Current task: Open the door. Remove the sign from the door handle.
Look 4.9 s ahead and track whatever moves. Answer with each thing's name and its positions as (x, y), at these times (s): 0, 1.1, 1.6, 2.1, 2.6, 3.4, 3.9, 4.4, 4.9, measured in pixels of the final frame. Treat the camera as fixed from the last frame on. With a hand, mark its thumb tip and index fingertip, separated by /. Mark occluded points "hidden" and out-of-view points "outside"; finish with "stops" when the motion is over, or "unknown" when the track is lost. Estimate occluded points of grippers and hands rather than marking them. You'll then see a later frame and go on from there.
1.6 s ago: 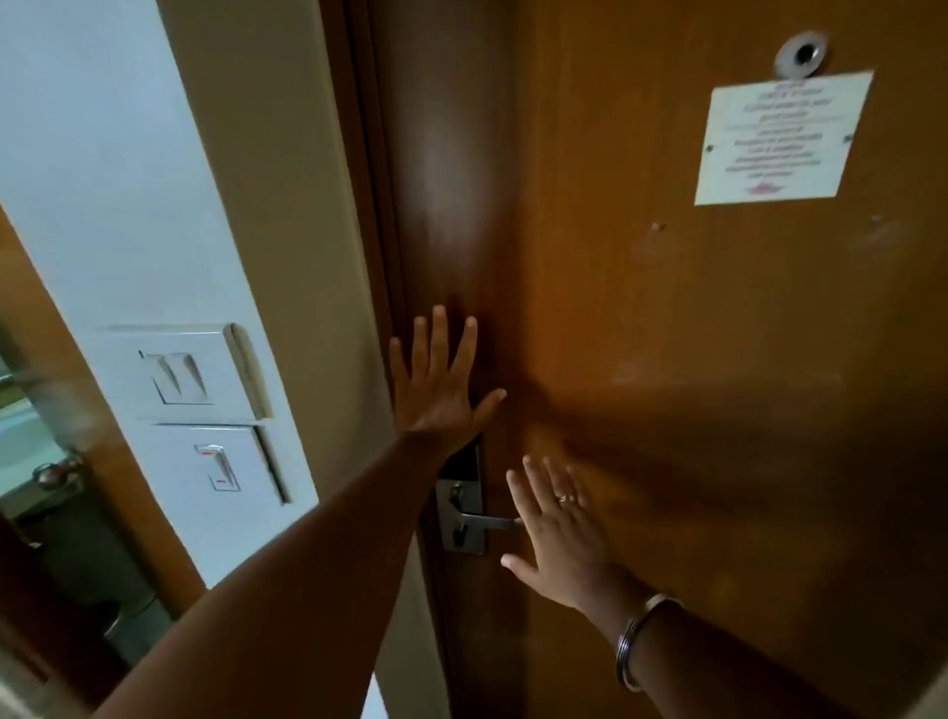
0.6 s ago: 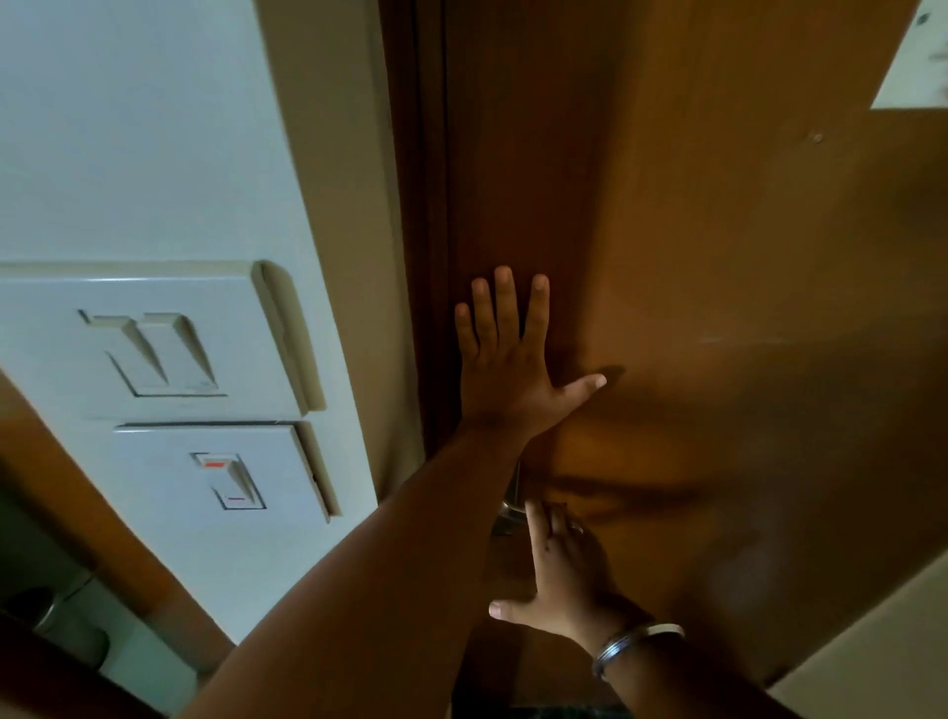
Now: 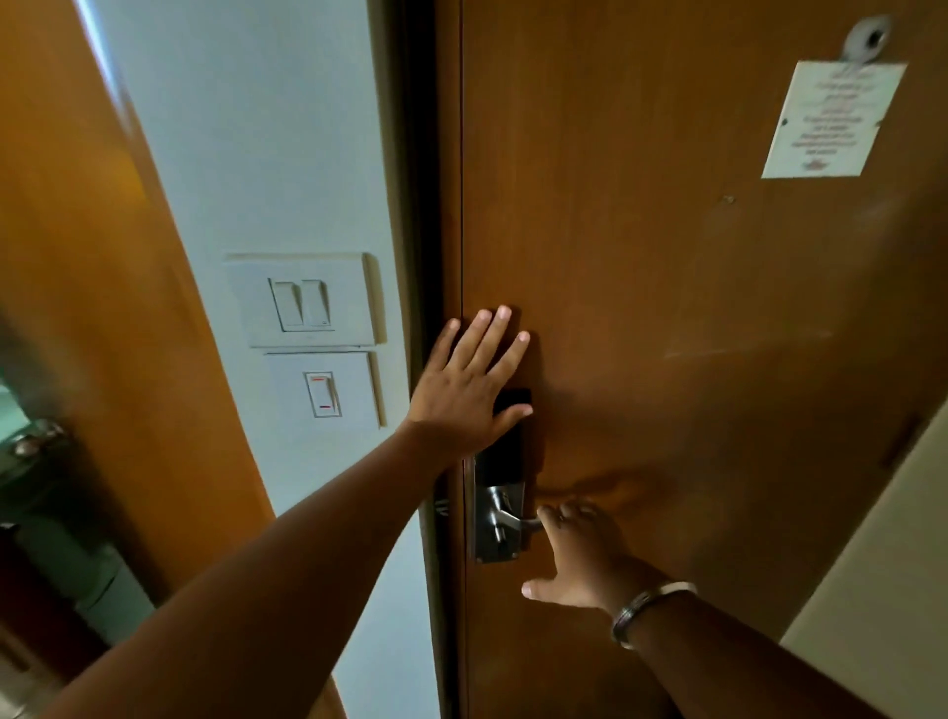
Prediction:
brown wooden door: (681, 356) (907, 508) outside outside outside outside outside outside outside
left hand: (530, 401)/(519, 329) (620, 639)/(632, 521) outside/(804, 647) outside outside outside outside outside outside
right hand: (520, 584)/(539, 501) outside/(893, 591) unknown

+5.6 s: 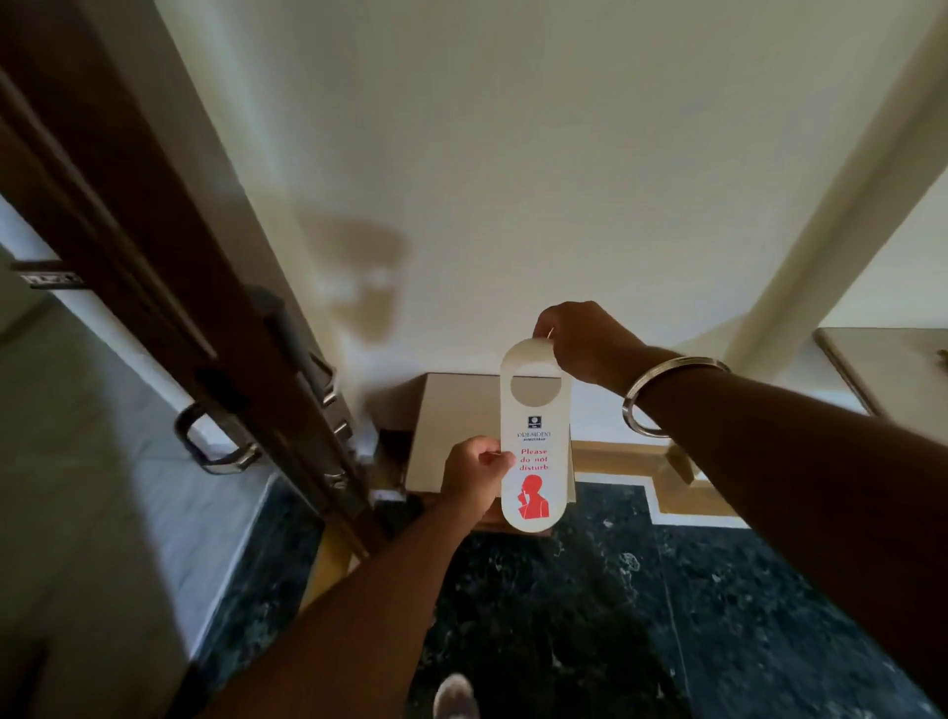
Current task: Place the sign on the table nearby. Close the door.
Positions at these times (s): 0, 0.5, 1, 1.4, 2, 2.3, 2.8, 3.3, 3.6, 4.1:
brown wooden door: (185, 304) (185, 304) (185, 304) (185, 304) (105, 220) (41, 167) (29, 238) outside outside outside
white do-not-disturb sign: (535, 436) (542, 370) (528, 419) (527, 392) hidden hidden hidden hidden hidden hidden
left hand: (512, 455)/(503, 452) (519, 400)/(519, 395) (509, 439)/(506, 436) (465, 408)/(455, 392) (307, 253)/(275, 184) (223, 238)/(156, 138) (137, 274)/(55, 167) outside outside outside
right hand: (569, 340)/(537, 346) (569, 317)/(554, 319) (535, 388)/(533, 380) (508, 365)/(500, 347) (358, 324)/(328, 288) (283, 307)/(250, 301) (197, 358)/(160, 353) outside outside outside

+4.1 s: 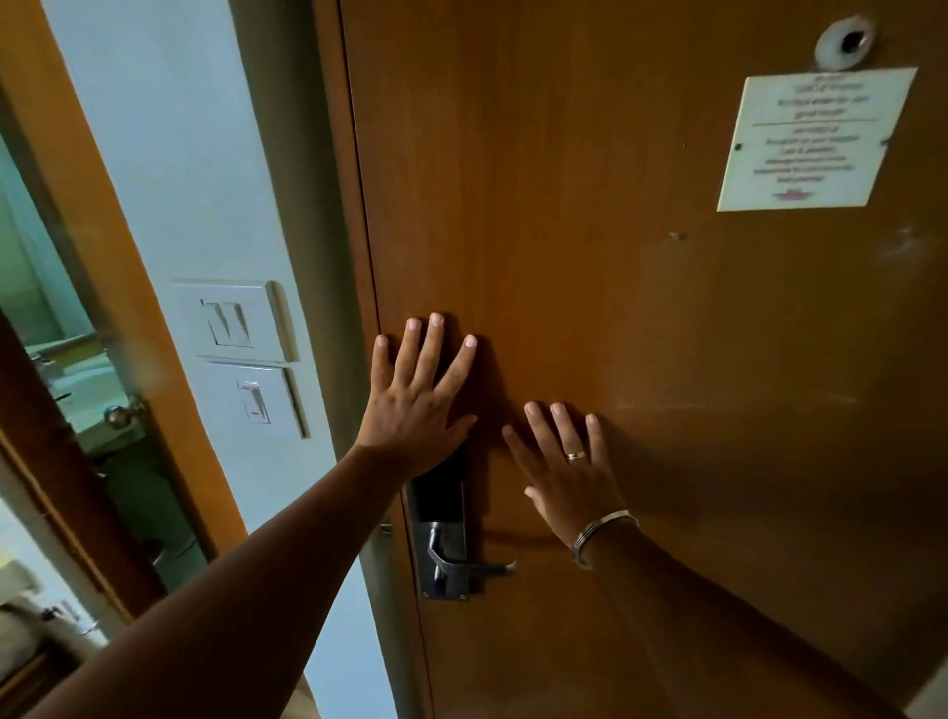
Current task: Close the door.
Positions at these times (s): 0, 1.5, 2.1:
brown wooden door: (667, 385) (647, 363) (650, 358)
left hand: (472, 416)/(466, 332) (492, 379)/(479, 299) (495, 371)/(482, 296)
right hand: (539, 506)/(516, 422) (525, 440)/(518, 379) (531, 442)/(522, 375)

